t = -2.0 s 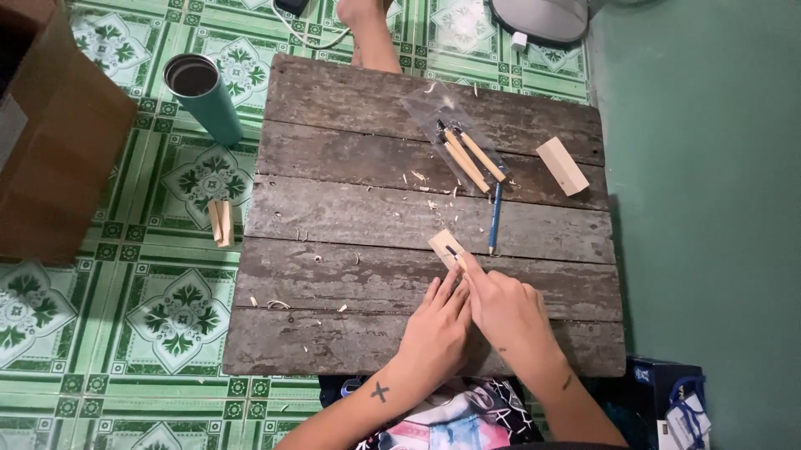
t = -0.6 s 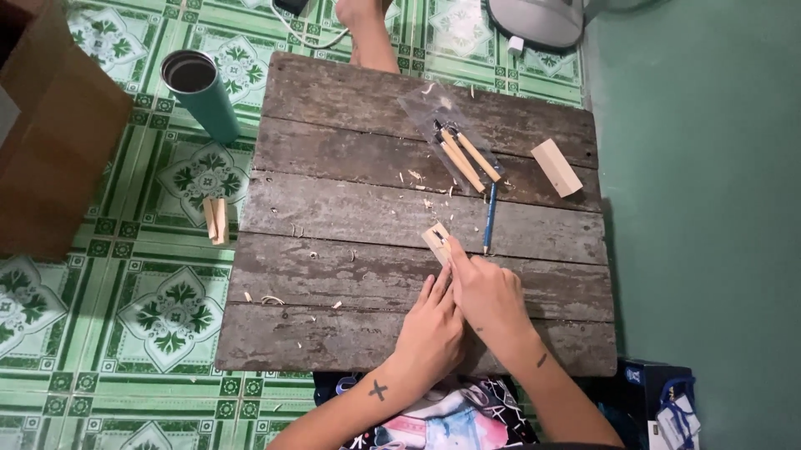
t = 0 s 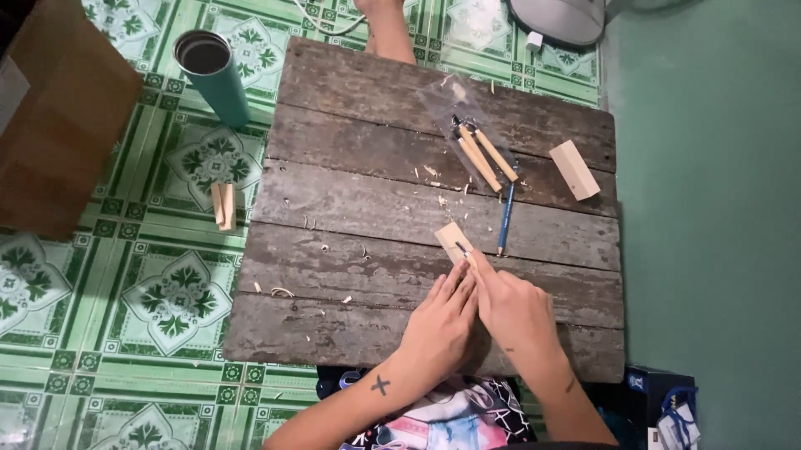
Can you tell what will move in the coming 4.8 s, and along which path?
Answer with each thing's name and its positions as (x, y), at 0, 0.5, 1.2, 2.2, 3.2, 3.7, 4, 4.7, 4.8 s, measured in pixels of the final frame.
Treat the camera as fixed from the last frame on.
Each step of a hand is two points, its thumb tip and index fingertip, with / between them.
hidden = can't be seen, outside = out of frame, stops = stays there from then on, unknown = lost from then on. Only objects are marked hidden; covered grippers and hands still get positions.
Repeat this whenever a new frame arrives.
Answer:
small light wooden block: (456, 247) (455, 246) (463, 248) (488, 265) (447, 187) (452, 190) (447, 177) (431, 169) (430, 169)
wooden-handled carving chisel: (471, 259) (467, 255) (492, 245) (503, 200) (486, 193) (477, 198) (473, 197) (454, 201) (454, 202)
left hand: (474, 317)/(481, 280) (473, 323)/(482, 282) (471, 325)/(486, 274) (442, 166)/(453, 143) (418, 145)/(456, 165) (431, 153)/(467, 158) (484, 187)/(454, 149) (456, 173)/(437, 141) (455, 174)/(437, 142)
right hand: (481, 282)/(474, 250) (482, 283)/(474, 248) (496, 260)/(489, 238) (507, 222)/(508, 221) (488, 208)/(483, 212) (476, 212)/(471, 192) (475, 210)/(473, 190) (558, 180)/(519, 187) (550, 187)/(522, 202)

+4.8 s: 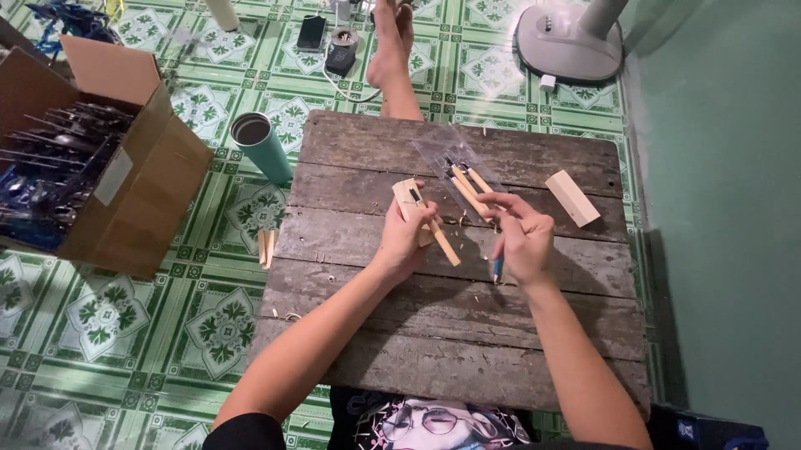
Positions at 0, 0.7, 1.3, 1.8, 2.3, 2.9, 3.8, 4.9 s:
small light wooden block: (411, 206) (409, 212) (403, 203) (402, 203) (410, 198) (586, 385) (433, 224) (418, 212)
wooden-handled carving chisel: (438, 234) (445, 233) (435, 226) (435, 226) (437, 220) (492, 209) (492, 208) (441, 223)
left hand: (435, 209)/(420, 183) (438, 209)/(418, 188) (431, 204)/(410, 180) (434, 204)/(412, 182) (434, 197)/(417, 177) (592, 412)/(607, 375) (452, 212)/(444, 203) (449, 219)/(427, 183)
right hand: (501, 214)/(478, 229) (404, 295)/(384, 307) unknown

